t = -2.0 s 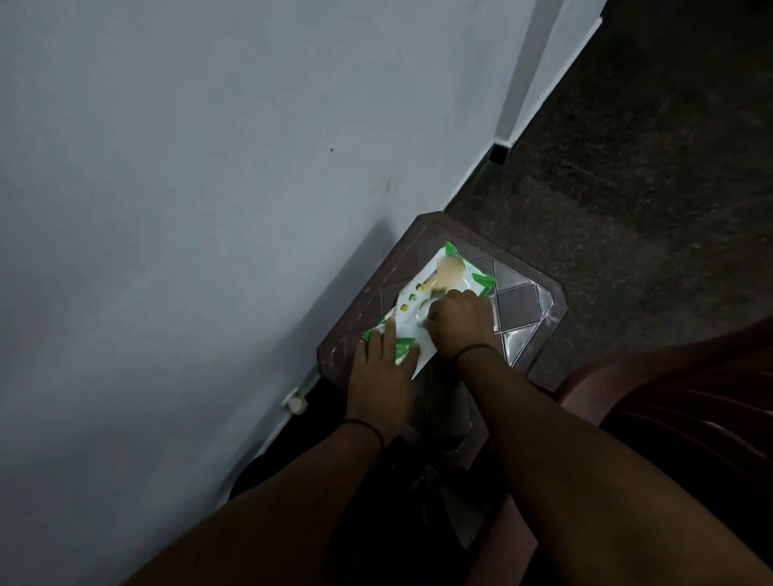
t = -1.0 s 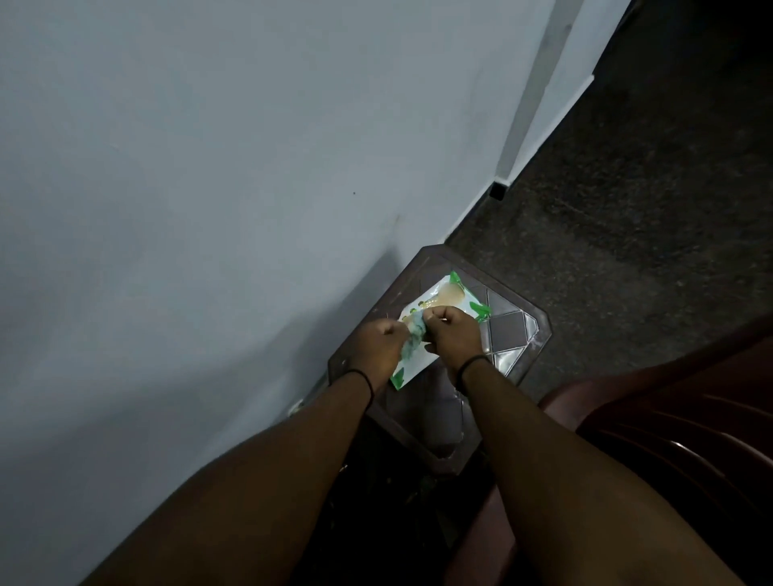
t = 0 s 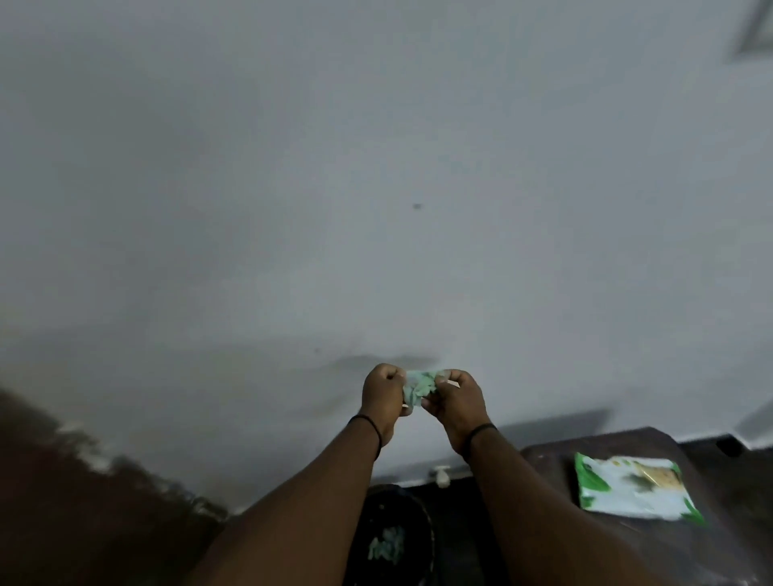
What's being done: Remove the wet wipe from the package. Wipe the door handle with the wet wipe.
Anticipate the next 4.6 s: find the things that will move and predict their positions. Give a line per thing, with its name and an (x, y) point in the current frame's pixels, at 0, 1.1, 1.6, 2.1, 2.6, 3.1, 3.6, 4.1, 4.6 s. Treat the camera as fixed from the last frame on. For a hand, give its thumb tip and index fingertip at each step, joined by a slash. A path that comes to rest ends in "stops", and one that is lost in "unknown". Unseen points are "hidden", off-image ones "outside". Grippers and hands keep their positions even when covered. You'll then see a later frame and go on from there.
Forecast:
light green wet wipe: (419, 388) outside hidden outside outside outside outside hidden hidden
left hand: (398, 376)/(407, 380) outside unknown
right hand: (439, 384)/(436, 379) outside unknown

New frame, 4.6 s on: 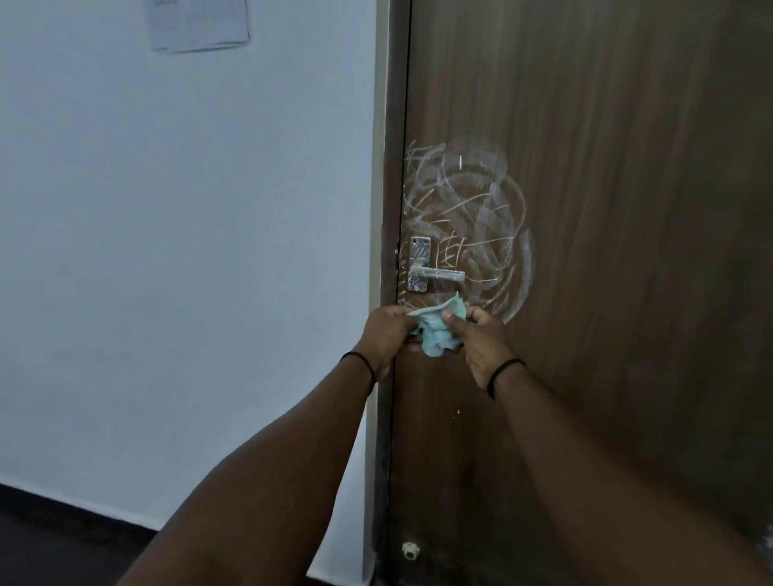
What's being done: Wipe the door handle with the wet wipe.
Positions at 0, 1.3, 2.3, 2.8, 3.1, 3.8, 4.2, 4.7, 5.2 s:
light green wet wipe: (437, 326) (441, 288) (416, 240) (406, 239) (408, 236) (420, 244) (416, 249) (425, 239) (417, 235)
left hand: (415, 324)/(424, 323) (426, 279)/(443, 284) (410, 271)/(418, 260) (407, 272)/(419, 265) (417, 266)/(422, 265) stops
right hand: (440, 311)/(444, 313) (441, 288)/(443, 287) (427, 232)/(418, 233) (416, 242)/(407, 242) (417, 240)/(410, 243) (425, 248)/(421, 245) (422, 258)/(415, 255) (430, 239)/(424, 238) (422, 238)/(417, 239)

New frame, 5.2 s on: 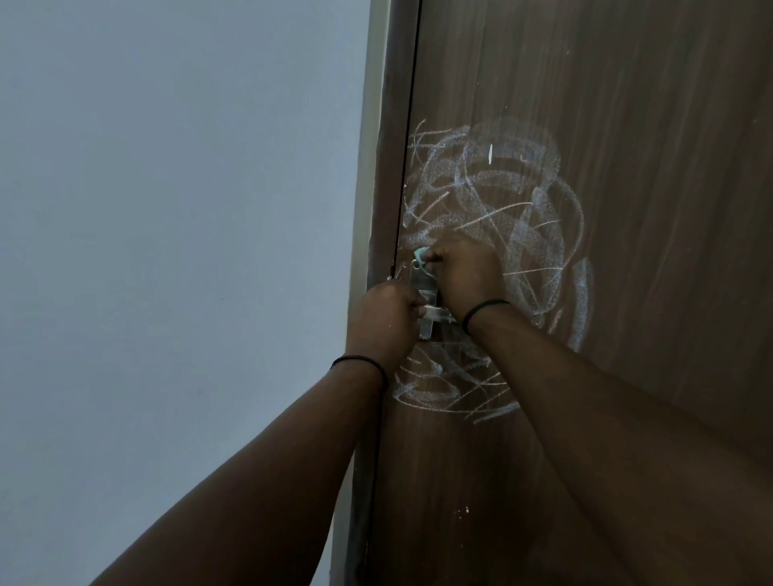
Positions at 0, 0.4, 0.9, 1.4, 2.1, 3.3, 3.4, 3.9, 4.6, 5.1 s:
light green wet wipe: (423, 256) (435, 270) (436, 274) (433, 295) (428, 284) (405, 285) (404, 286) (403, 287) (419, 260) (405, 269)
left hand: (420, 304)/(424, 301) (420, 304)/(421, 307) (415, 306)/(421, 307) (419, 304)/(422, 304) (422, 304)/(422, 302) (418, 302)/(390, 323) (421, 303)/(391, 326) (420, 306)/(388, 325) (422, 303)/(391, 319) (422, 303)/(390, 318)
right hand: (430, 261)/(422, 261) (435, 268)/(439, 270) (440, 266)/(442, 279) (433, 293)/(438, 293) (427, 285)/(444, 286) (403, 289)/(399, 293) (413, 272)/(403, 276) (410, 281)/(388, 270) (432, 258)/(426, 249) (416, 270)/(405, 268)

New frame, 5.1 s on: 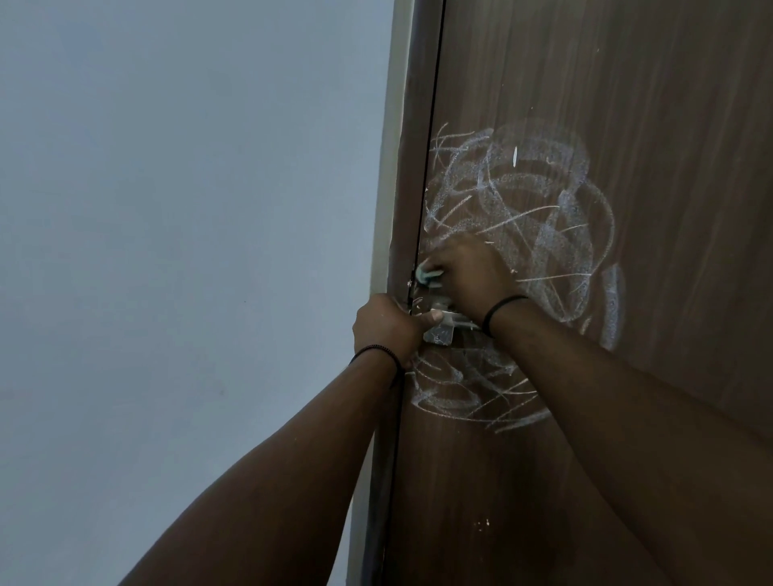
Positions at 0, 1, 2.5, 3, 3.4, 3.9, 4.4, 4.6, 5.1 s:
light green wet wipe: (428, 274) (459, 268) (435, 307) (436, 304) (445, 292) (430, 298) (426, 313) (425, 314) (429, 328)
left hand: (444, 309)/(411, 324) (445, 310)/(413, 324) (411, 331)/(402, 341) (402, 319)/(412, 314) (449, 291)/(451, 291) (417, 293)/(425, 290) (416, 314)/(427, 310) (418, 315)/(425, 311) (415, 324)/(424, 316)
right hand: (438, 275)/(427, 273) (468, 276)/(466, 283) (440, 306)/(429, 300) (451, 304)/(444, 298) (457, 296)/(453, 274) (489, 289)/(485, 275) (493, 287)/(489, 280) (499, 271)/(496, 263) (508, 262)/(502, 257)

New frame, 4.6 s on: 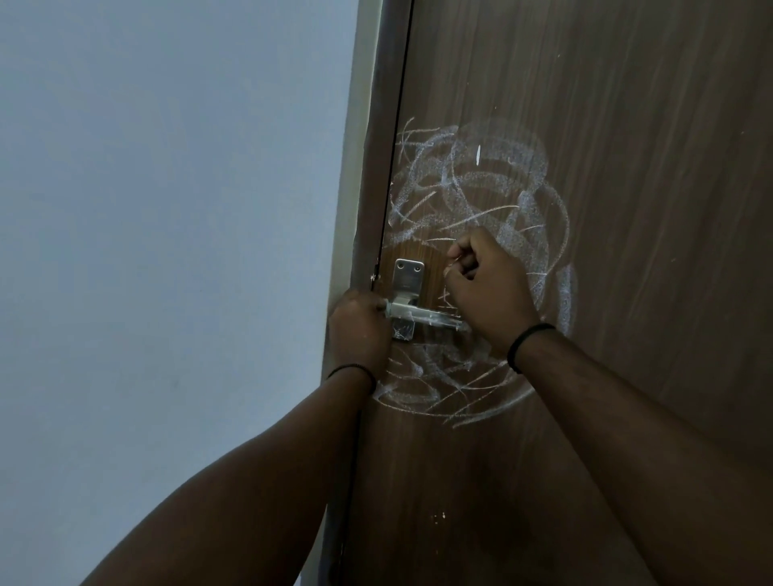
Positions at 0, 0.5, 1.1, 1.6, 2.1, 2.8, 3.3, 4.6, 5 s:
light green wet wipe: (386, 308) (389, 322) (402, 342) (402, 349) (403, 345) (397, 338) (386, 325) (417, 351) (391, 345)
left hand: (379, 309)/(387, 306) (376, 318)/(386, 310) (395, 348)/(397, 347) (409, 360)/(407, 360) (374, 351)/(380, 346) (369, 349)/(376, 341) (356, 363)/(370, 366) (367, 347)/(374, 336) (357, 348)/(368, 339)
right hand: (457, 267)/(453, 258) (464, 258)/(458, 253) (498, 291)/(491, 285) (482, 328)/(470, 329) (404, 345)/(418, 344) (398, 334)/(405, 344) (395, 313)/(401, 326) (421, 338)/(427, 353) (402, 345)/(399, 348)

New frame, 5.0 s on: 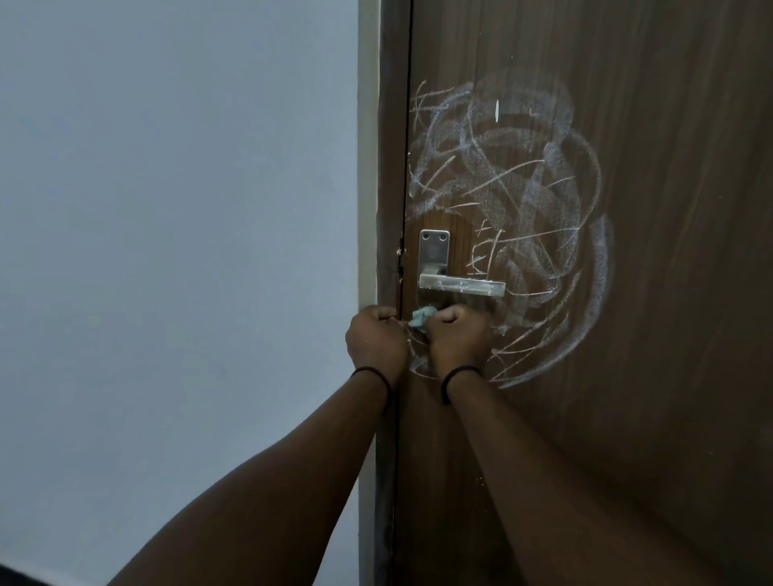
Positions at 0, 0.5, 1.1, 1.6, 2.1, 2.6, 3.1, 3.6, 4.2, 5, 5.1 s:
light green wet wipe: (423, 318) (415, 300) (414, 283) (440, 333) (430, 305) (434, 313) (438, 321) (447, 276) (440, 275) (430, 276) (432, 271)
left hand: (390, 323)/(399, 313) (408, 301)/(417, 293) (402, 288)/(410, 279) (430, 334)/(437, 335) (394, 311)/(407, 306) (383, 301)/(397, 296) (415, 284)/(408, 269) (429, 285)/(430, 275) (428, 285)/(427, 284) (416, 280)/(420, 268) (421, 279)/(421, 268)
right hand: (433, 316)/(431, 320) (426, 296)/(422, 299) (458, 321)/(467, 313) (454, 326)/(447, 315) (432, 308)/(440, 294) (450, 298)/(449, 307) (449, 314)/(448, 320) (443, 297)/(444, 294) (440, 298)/(437, 295) (440, 291)/(442, 274) (436, 296)/(436, 282)

